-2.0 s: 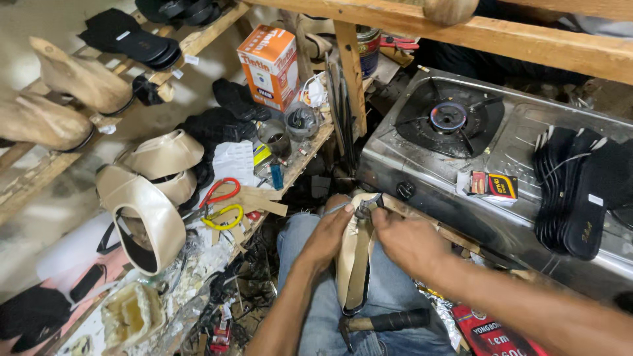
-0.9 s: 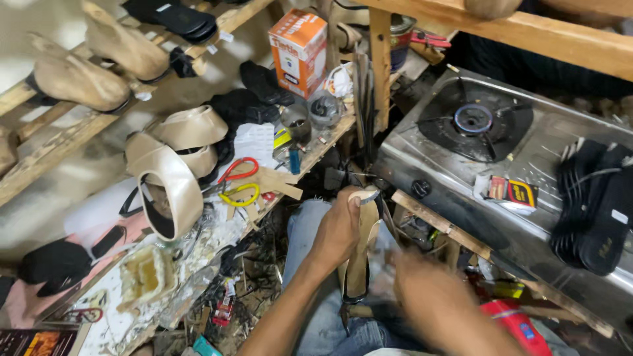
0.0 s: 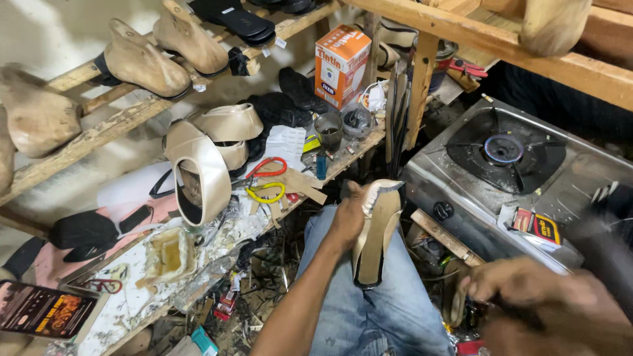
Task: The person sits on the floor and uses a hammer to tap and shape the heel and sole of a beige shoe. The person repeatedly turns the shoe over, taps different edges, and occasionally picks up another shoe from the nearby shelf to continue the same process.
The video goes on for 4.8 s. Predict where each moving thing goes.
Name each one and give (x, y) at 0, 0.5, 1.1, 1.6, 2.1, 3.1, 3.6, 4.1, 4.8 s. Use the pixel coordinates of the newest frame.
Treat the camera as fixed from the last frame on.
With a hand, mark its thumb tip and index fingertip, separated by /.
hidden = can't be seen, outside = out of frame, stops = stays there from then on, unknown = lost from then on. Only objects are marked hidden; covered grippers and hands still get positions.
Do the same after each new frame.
beige shoe on a wooden last: (376, 233) (373, 249) (375, 250) (382, 231) (350, 219) (323, 221) (352, 238) (338, 244) (333, 242)
hammer with black-wrapped handle: (589, 267) (411, 228) (381, 304) (380, 325) outside stops
metal lasting pincers: hidden hidden hidden hidden hidden outside (377, 244) (352, 230) (347, 230)
left hand: (356, 179)/(389, 184) (346, 195)/(383, 195) (370, 199)/(382, 207) (430, 256)/(415, 226) (339, 216)/(341, 201) (301, 178)/(316, 169) (339, 223)/(355, 212) (338, 216)/(348, 203) (330, 220)/(339, 210)
right hand: (543, 279)/(553, 253) (403, 231)/(408, 236) (375, 315)/(375, 297) (430, 253)/(424, 245) (389, 273)/(378, 257) outside (370, 249)/(368, 276) (373, 247)/(374, 239) (368, 253)/(362, 227)

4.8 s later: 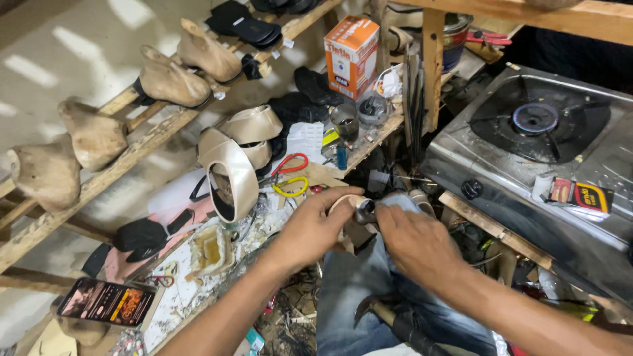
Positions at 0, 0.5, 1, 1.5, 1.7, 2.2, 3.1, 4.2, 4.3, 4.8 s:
beige shoe on a wooden last: (354, 225) (352, 224) (347, 235) (347, 216) (354, 221) (355, 224) (355, 224) (395, 239) stops
hammer with black-wrapped handle: (398, 324) (398, 324) (398, 324) (398, 324) (398, 324) (398, 324) (398, 324) (464, 278) (582, 268) (428, 261)
metal lasting pincers: (367, 213) (366, 218) (361, 245) (352, 255) (351, 265) (358, 276) (374, 268) (322, 156) stops
left hand: (348, 204)/(358, 195) (351, 214)/(358, 201) (346, 238)/(348, 211) (328, 247)/(327, 229) (332, 258)/(327, 236) (338, 262)/(332, 242) (338, 250)/(326, 231) (377, 169)/(403, 188) (380, 171)/(401, 192) (370, 180)/(376, 192)
right hand: (389, 233)/(382, 209) (388, 234)/(379, 213) (376, 273)/(375, 277) (376, 274)/(359, 246) (370, 282)/(367, 273) (377, 283)/(371, 270) (382, 276)/(385, 272) (467, 301)/(452, 282) (568, 232)/(539, 214) (447, 267)/(434, 255)

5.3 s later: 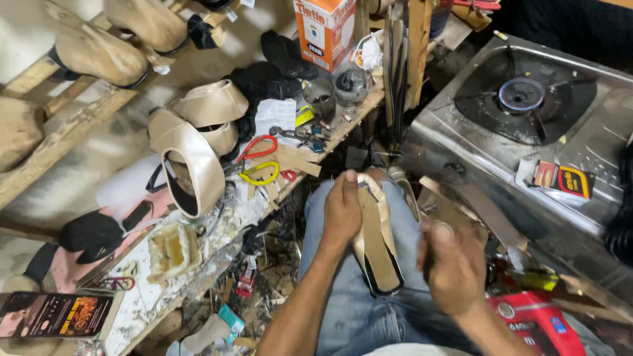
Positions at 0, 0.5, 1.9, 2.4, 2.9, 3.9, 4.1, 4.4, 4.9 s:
beige shoe on a wooden last: (375, 235) (378, 241) (388, 190) (363, 172) (349, 187) (542, 71) (542, 70) (463, 151) (354, 206)
hammer with black-wrapped handle: (457, 225) (405, 219) (370, 307) stops
metal lasting pincers: (295, 135) (295, 135) (295, 135) (295, 135) (295, 135) (295, 135) (295, 135) (295, 135) (279, 131)
left hand: (353, 176)/(363, 181) (352, 182)/(369, 182) (394, 215)/(366, 173) (353, 180)/(338, 151) (320, 162)/(337, 158) (367, 194)/(371, 186) (369, 196)/(371, 188) (407, 199)/(397, 173) (359, 231)/(346, 198)
right hand: (439, 230)/(421, 242) (404, 242)/(407, 237) (406, 211)/(402, 162) (366, 151)/(368, 125) (372, 179)/(383, 148) (530, 120)/(582, 72) (531, 116)/(581, 69) (485, 163)/(478, 170) (285, 146)/(286, 127)

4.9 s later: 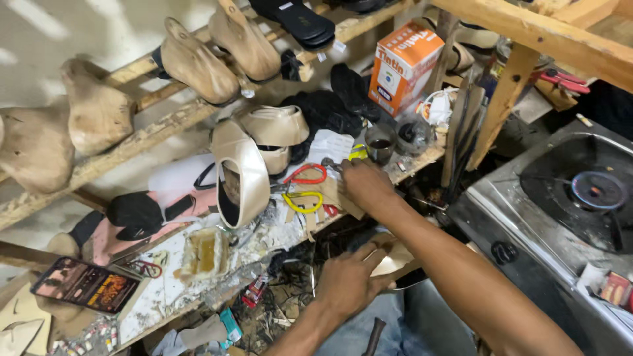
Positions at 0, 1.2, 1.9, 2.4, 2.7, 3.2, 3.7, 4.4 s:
beige shoe on a wooden last: (393, 261) (373, 247) (355, 261) (365, 262) (370, 263) (355, 267) (336, 260) (368, 277)
metal lasting pincers: (334, 165) (371, 264) (386, 308) (357, 295) (356, 297) (376, 290) (401, 268) (368, 291)
left hand: (393, 289)/(386, 249) (359, 279)/(355, 245) (370, 244)/(354, 233) (335, 272)/(336, 256) (346, 276)/(345, 250) (348, 264)/(342, 241) (324, 260)/(285, 223) (342, 304)/(337, 266)
right hand: (338, 182)/(343, 164) (395, 289)/(391, 275) (411, 326)/(404, 306) (382, 317)/(371, 299) (378, 317)/(373, 299) (377, 305)/(384, 299) (376, 290)/(397, 256) (399, 325)/(386, 289)

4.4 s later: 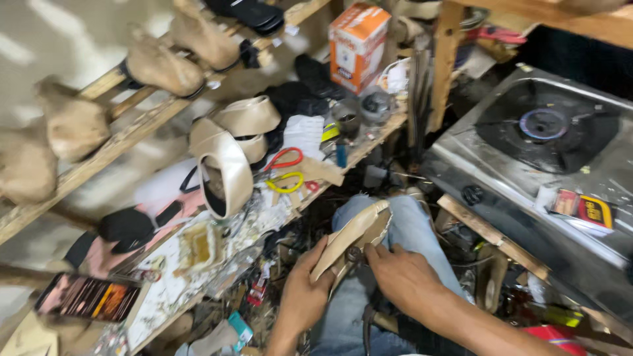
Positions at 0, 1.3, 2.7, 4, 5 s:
beige shoe on a wooden last: (353, 240) (359, 216) (354, 225) (379, 241) (396, 240)
hammer with black-wrapped handle: (394, 326) (394, 326) (394, 326) (394, 326) (462, 275)
metal lasting pincers: (356, 254) (359, 243) (366, 231) hidden hidden
left hand: (334, 268)/(324, 237) (337, 251)/(333, 220) (350, 216)/(347, 206) (351, 262)/(342, 217) (368, 261)/(355, 227)
right hand: (389, 278)/(372, 249) (377, 256)/(365, 241) (382, 240)/(381, 230) (405, 255)/(391, 213) (455, 311)/(461, 274)

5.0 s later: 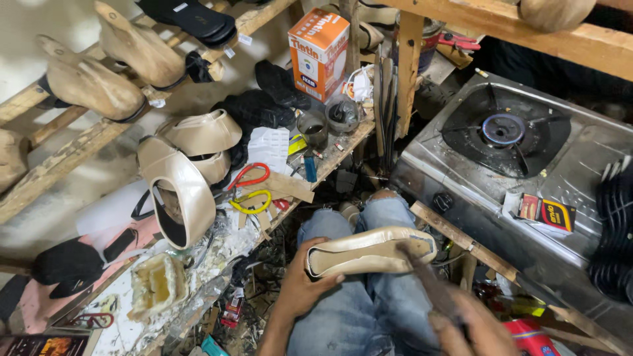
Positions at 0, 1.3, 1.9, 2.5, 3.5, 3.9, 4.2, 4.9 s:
beige shoe on a wooden last: (370, 253) (365, 241) (364, 244) (358, 244) (369, 232) (491, 183) (498, 167) (378, 239)
hammer with black-wrapped handle: (437, 295) (410, 268) (445, 269) (407, 260) (351, 320) stops
left hand: (343, 278)/(327, 242) (342, 266)/(322, 231) (336, 265)/(319, 234) (338, 273)/(318, 237) (303, 227)/(327, 213) (375, 246)/(376, 230) (376, 241)/(376, 231) (309, 219)/(330, 213)
right hand: (432, 325)/(435, 285) (398, 281)/(399, 279) (438, 285)/(426, 297) (399, 265)/(397, 267) (404, 256)/(402, 224) (510, 200)/(487, 199) (499, 191)/(525, 173) (347, 261)/(339, 217)

